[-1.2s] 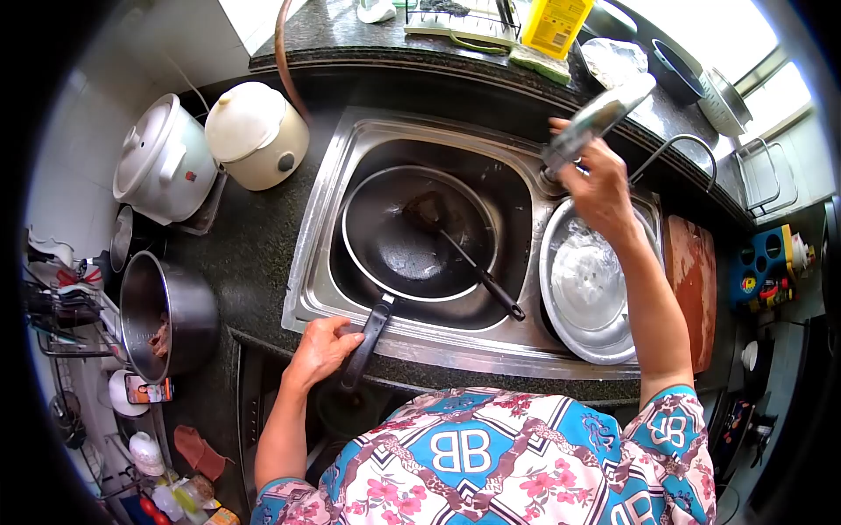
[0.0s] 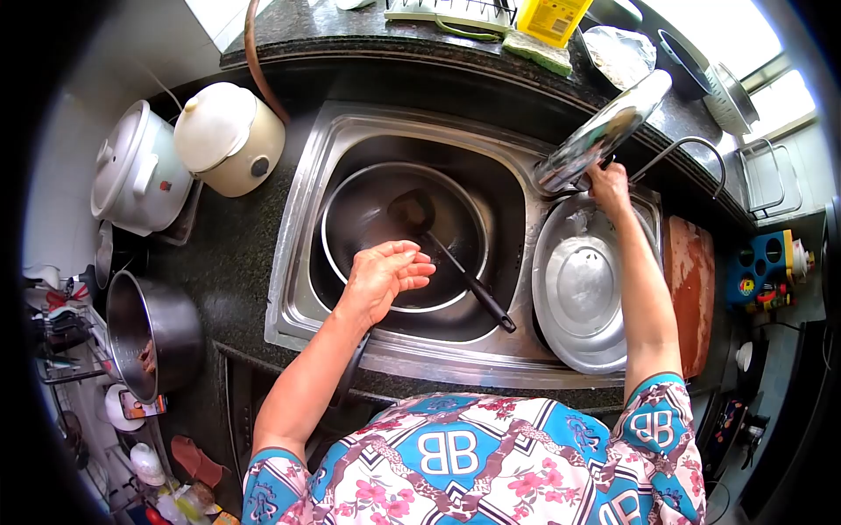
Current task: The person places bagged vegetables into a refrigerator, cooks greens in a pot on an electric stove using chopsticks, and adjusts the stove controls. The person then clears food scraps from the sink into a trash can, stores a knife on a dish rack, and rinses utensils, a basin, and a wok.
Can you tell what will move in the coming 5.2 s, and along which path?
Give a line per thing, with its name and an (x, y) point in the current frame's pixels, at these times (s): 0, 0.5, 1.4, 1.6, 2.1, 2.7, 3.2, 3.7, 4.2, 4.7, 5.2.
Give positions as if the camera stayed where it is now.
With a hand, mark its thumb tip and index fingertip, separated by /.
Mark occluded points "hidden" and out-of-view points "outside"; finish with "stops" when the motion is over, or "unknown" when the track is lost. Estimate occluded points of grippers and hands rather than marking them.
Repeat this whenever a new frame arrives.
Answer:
steel wok with black handle: (403, 234) (403, 234) (403, 234) (403, 234) (403, 234) (403, 237) (405, 235) (405, 236) (403, 235) (376, 226) (349, 225)
black spatula with metal shaft: (449, 256) (449, 256) (449, 256) (449, 256) (449, 256) (446, 253) (488, 258) (424, 205) (492, 260) (501, 204) (454, 277)
chrome faucet handle: (603, 168) (600, 187) (599, 188) (600, 187) (602, 187) (588, 184) stops
left hand: (411, 250)/(419, 248) (428, 252)/(433, 251) (465, 184)/(483, 194) (408, 199)/(395, 193) (358, 248)/(352, 228) (374, 348)/(359, 328) (356, 307)/(382, 324) (382, 336)/(391, 333) (381, 348)/(395, 334) (362, 389)/(362, 371) (346, 402)/(347, 388)
right hand: (589, 165)/(592, 175) (595, 174)/(591, 176) (580, 201)/(586, 180) (611, 194)/(628, 176) (591, 196)/(607, 176) (487, 282)/(486, 258) (537, 282)/(520, 266) (479, 220)/(463, 210) (560, 274)/(536, 259) (571, 247)/(541, 211) (554, 326)/(523, 296)

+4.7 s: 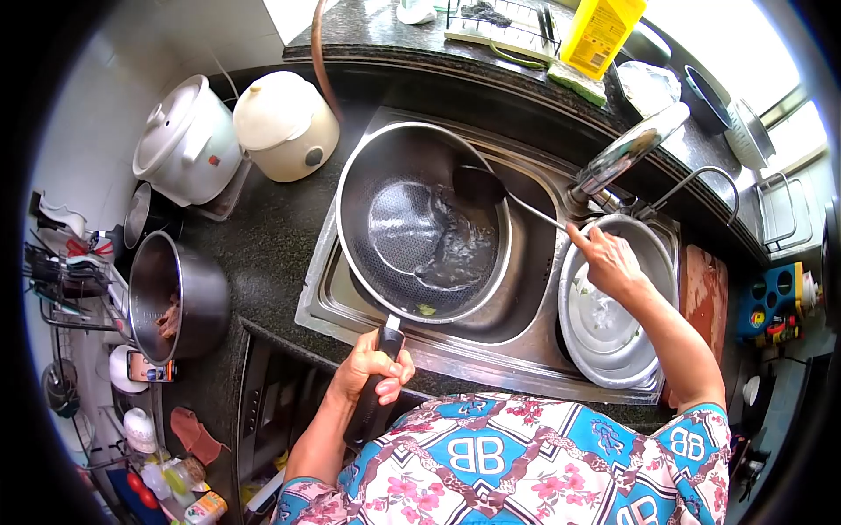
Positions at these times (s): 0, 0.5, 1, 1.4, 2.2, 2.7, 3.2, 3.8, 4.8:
steel wok with black handle: (423, 223) (395, 222) (390, 192) (387, 183) (386, 193) (375, 168) (362, 144) (373, 91) (390, 183)
black spatula with metal shaft: (539, 214) (491, 274) (512, 264) (521, 278) (513, 251) (516, 229) (575, 204) (570, 241) (569, 269)
left hand: (396, 369)/(398, 353) (380, 379)/(382, 366) (377, 369)/(376, 345) (374, 369)/(378, 339) (374, 391)/(377, 355) (374, 390)/(376, 352) (374, 395)/(369, 357) (367, 390)/(351, 356) (384, 400)/(368, 378)
right hand: (597, 259)/(572, 225) (580, 325)/(555, 293) (609, 320)/(584, 292) (618, 338)/(594, 311) (593, 311)/(576, 284) (586, 301)/(573, 271) (600, 304)/(603, 273) (583, 328)/(586, 301) (582, 345)/(579, 316)

